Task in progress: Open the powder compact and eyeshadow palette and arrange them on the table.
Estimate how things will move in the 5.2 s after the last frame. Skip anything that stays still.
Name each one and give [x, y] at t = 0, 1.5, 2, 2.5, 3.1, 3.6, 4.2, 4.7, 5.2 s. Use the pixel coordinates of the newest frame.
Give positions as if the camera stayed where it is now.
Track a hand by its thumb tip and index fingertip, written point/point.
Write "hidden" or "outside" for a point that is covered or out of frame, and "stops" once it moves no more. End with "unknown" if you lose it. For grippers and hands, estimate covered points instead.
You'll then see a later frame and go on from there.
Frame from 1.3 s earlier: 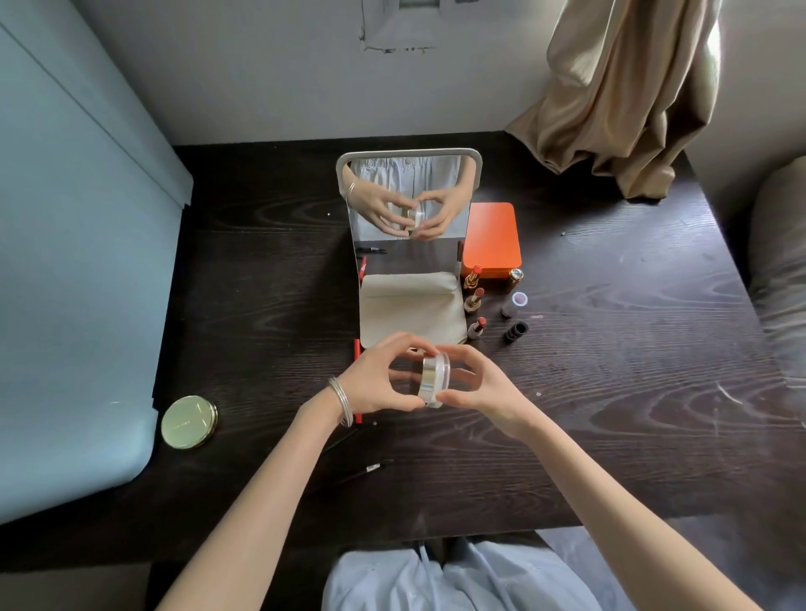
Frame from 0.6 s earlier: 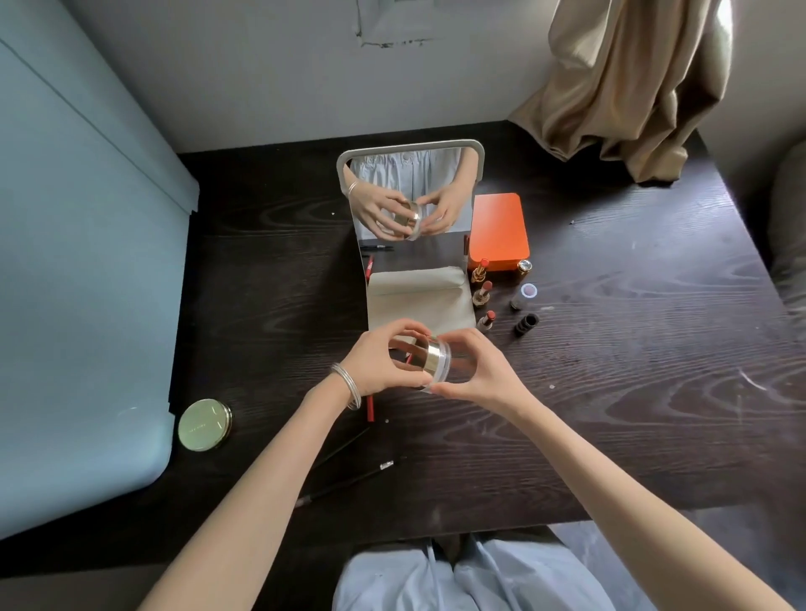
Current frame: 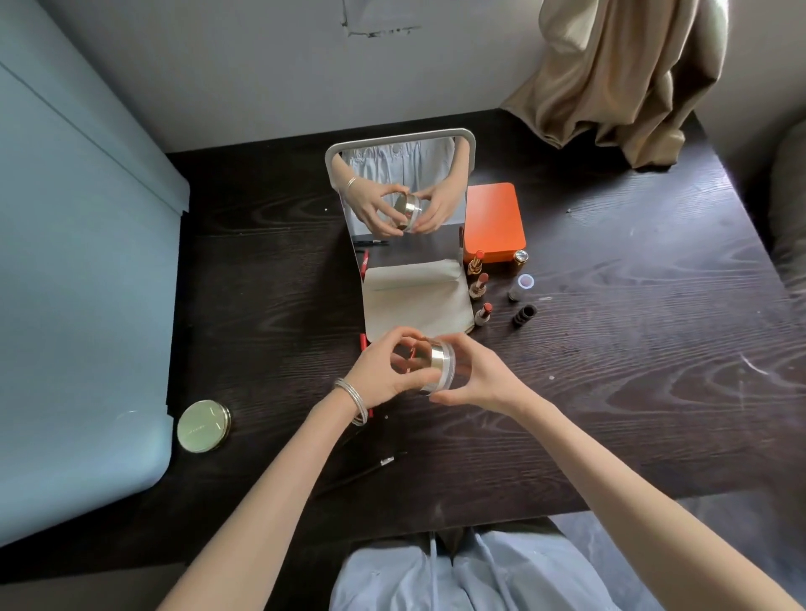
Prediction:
clear round powder jar: [447, 365] [400, 371] [405, 370] [410, 380] [413, 375] [410, 375] [406, 376] [407, 375] [328, 321]
silver jar lid with white inside: [435, 364] [391, 365] [392, 365] [395, 374] [388, 369] [352, 368] [341, 376] [339, 372] [338, 367]
left hand: [440, 370]/[429, 336] [392, 366]/[385, 348] [393, 353]/[379, 347] [398, 379]/[387, 356] [388, 381]/[383, 345] [351, 398]/[353, 342] [348, 402]/[340, 343] [409, 394]/[397, 355] [340, 338]/[316, 308]
right hand: [428, 399]/[433, 344] [382, 396]/[400, 353] [387, 393]/[400, 342] [402, 401]/[414, 351] [417, 396]/[427, 332] [405, 400]/[410, 338] [399, 409]/[401, 345] [422, 404]/[424, 347] [345, 350]/[345, 298]

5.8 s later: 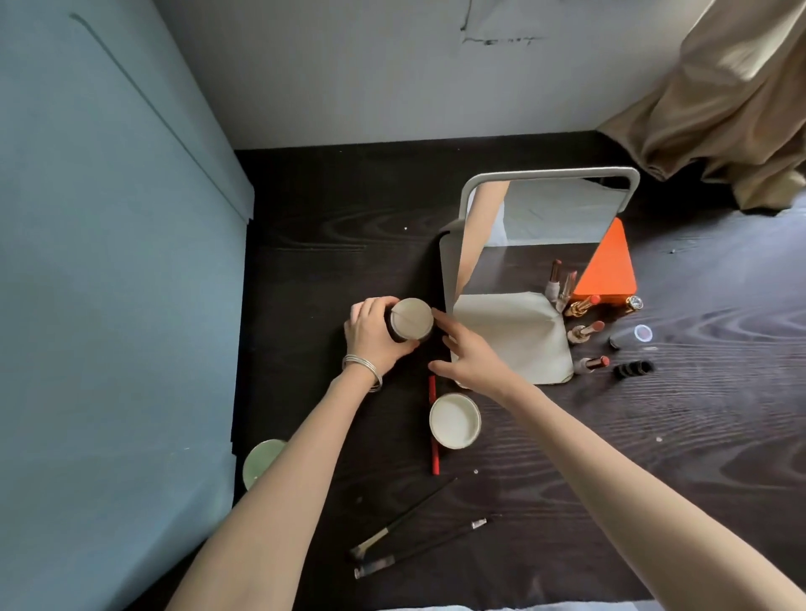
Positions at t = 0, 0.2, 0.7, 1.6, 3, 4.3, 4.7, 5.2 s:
silver jar lid with white inside: [455, 421] [455, 421] [457, 434] [338, 323] stops
green and gold compact: [264, 464] [264, 464] [264, 464] [264, 464] [264, 464] [503, 425] [492, 416] [480, 399]
red eyeliner pen: [433, 428] [433, 428] [433, 428] [433, 428] [389, 468] [396, 461] stops
left hand: [419, 339]/[396, 298] [424, 368]/[399, 317] [448, 451]/[437, 399] [338, 344]/[323, 305] [319, 502]/[314, 469] [498, 450]/[499, 388] [491, 441]/[484, 381] [494, 427]/[489, 371]
right hand: [429, 365]/[430, 309] [451, 382]/[450, 326] [472, 450]/[468, 395] [350, 359]/[348, 306] [391, 488]/[356, 453] [499, 446]/[494, 394] [495, 436]/[483, 398] [487, 425]/[480, 379]

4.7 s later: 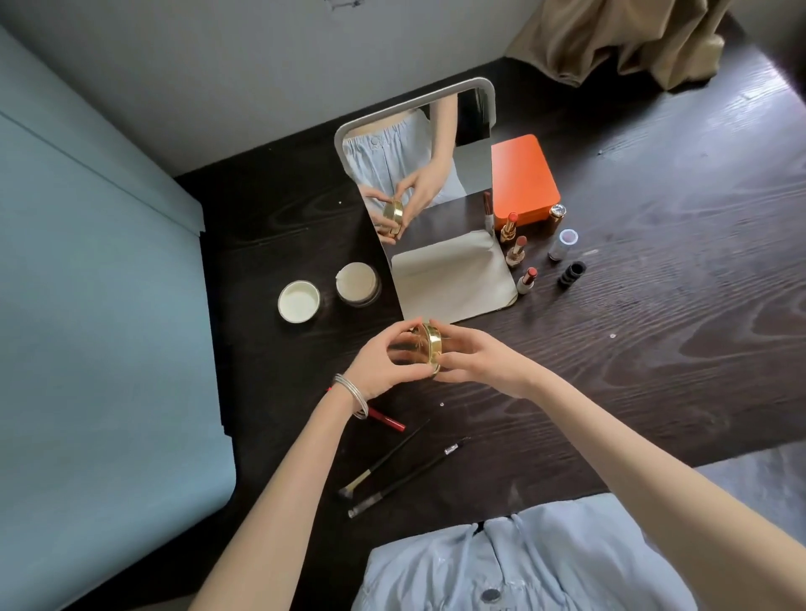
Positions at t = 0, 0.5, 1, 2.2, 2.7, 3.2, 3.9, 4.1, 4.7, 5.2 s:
green and gold compact: [431, 346] [423, 336] [416, 338] [425, 341] [354, 353] [328, 349] [336, 350] stops
left hand: [433, 368]/[424, 319] [437, 357]/[427, 309] [429, 362]/[423, 313] [412, 344]/[409, 315] [313, 343]/[330, 339] [286, 344]/[304, 345] [291, 344]/[306, 347] [290, 348]/[303, 347] [285, 349]/[298, 340] [307, 407]/[313, 399]
right hand: [433, 362]/[413, 331] [431, 357]/[422, 318] [418, 354]/[417, 321] [447, 358]/[438, 314] [388, 363]/[374, 325] [358, 354]/[350, 319] [366, 356]/[360, 325] [370, 352]/[360, 322] [375, 346]/[376, 328] [359, 427]/[368, 402]

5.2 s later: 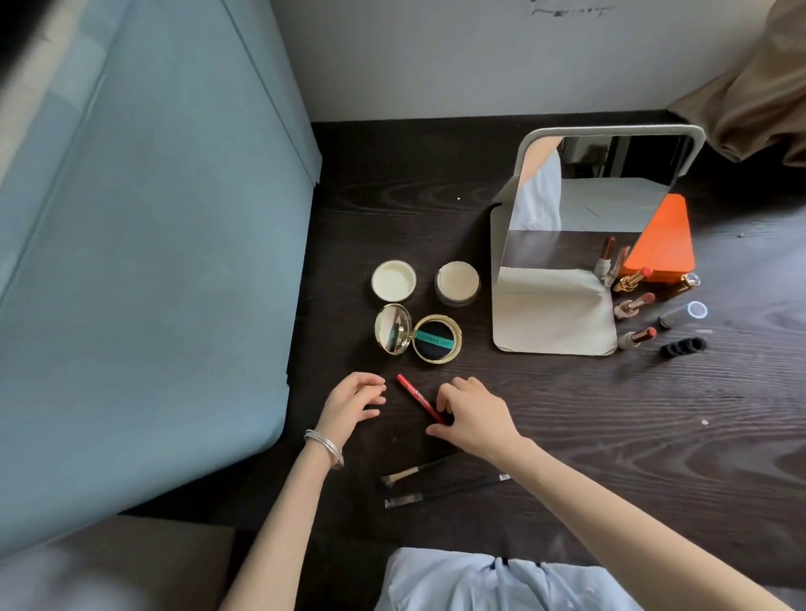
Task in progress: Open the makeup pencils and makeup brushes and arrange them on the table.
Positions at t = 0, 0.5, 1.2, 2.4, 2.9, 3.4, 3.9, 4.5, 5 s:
red eyeliner pen: [427, 404] [449, 412] [481, 398] [467, 385] [460, 389] [493, 367] [473, 392] [449, 382] [451, 387]
red pen cap: hidden hidden hidden hidden hidden hidden [517, 339] [486, 322] [483, 321]
left hand: [378, 386]/[385, 380] [441, 464]/[443, 447] [481, 405]/[482, 395] [482, 363]/[491, 382] [472, 364]/[481, 382] [496, 360]/[505, 383] [480, 368]/[490, 387] [459, 359]/[468, 358] [458, 363]/[469, 362]
right hand: [423, 424]/[437, 402] [467, 425]/[466, 407] [507, 393]/[506, 396] [487, 345]/[496, 359] [476, 343]/[480, 359] [498, 343]/[499, 358] [511, 327]/[506, 339] [478, 330]/[478, 320] [478, 325]/[478, 316]

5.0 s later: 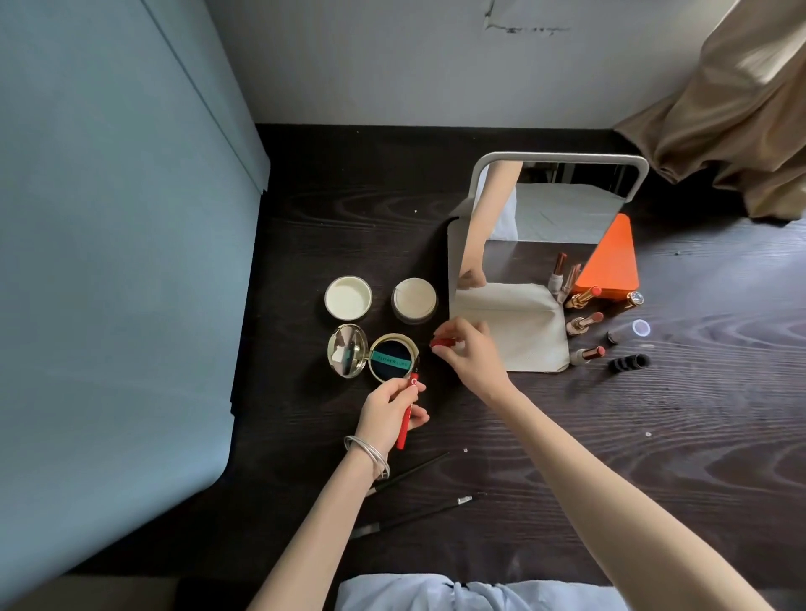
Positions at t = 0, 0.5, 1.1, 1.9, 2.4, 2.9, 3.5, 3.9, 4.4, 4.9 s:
red eyeliner pen: [408, 409] [409, 404] [406, 400] [404, 403] [423, 403] [466, 391] [463, 399] stops
left hand: [415, 386]/[425, 384] [418, 380]/[427, 377] [415, 376]/[425, 375] [411, 379]/[422, 378] [424, 380]/[430, 373] [470, 373]/[462, 372] [461, 382]/[461, 378] [457, 383]/[457, 378] [456, 386]/[454, 379] [439, 424]/[435, 398]
right hand: [435, 344]/[435, 335] [439, 346]/[439, 340] [435, 341]/[435, 333] [437, 341]/[435, 332] [453, 347]/[466, 328] [468, 387]/[468, 390] [464, 384]/[464, 390] [464, 383]/[464, 386] [467, 388]/[470, 381] [480, 427]/[483, 396]

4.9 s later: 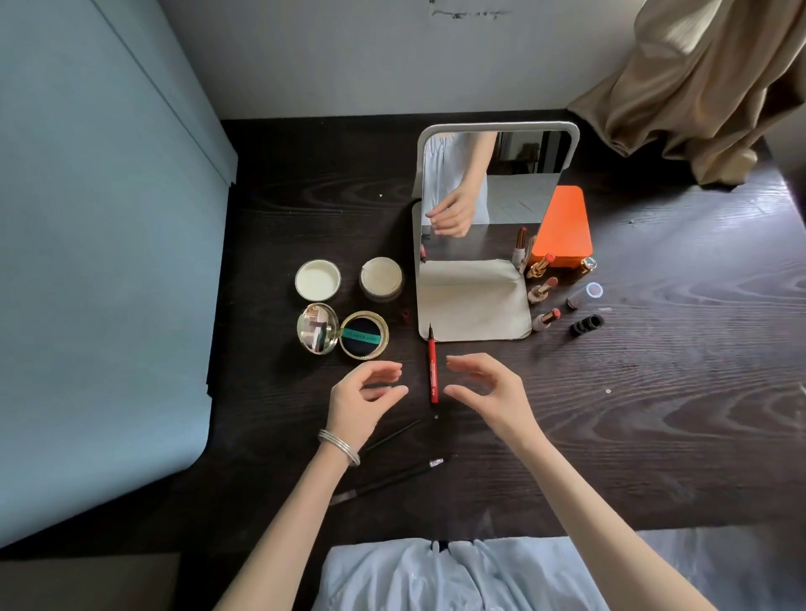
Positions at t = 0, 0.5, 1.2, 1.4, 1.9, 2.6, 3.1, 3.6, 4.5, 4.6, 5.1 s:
black eyebrow pencil: [392, 480] [392, 480] [392, 480] [385, 467] [474, 415] [550, 384] [498, 379] [469, 378] [454, 386] stops
clear pencil cap: hidden hidden hidden hidden hidden hidden [414, 363] [395, 336] [405, 334] stops
left hand: [405, 390]/[400, 365] [334, 477]/[327, 451] [328, 512]/[317, 487] [345, 512]/[343, 485] [414, 419]/[416, 406] [379, 356]/[384, 377] [415, 374]/[420, 364] [407, 345]/[403, 333] [409, 347]/[405, 336] [410, 345]/[405, 335] [411, 347]/[394, 327]
right hand: [443, 389]/[445, 360] [392, 467]/[382, 441] [363, 495]/[358, 476] [364, 486]/[359, 475] [439, 422]/[438, 415] [509, 383]/[508, 380] [476, 376]/[464, 366] [455, 351]/[455, 342] [449, 357]/[457, 350] stops

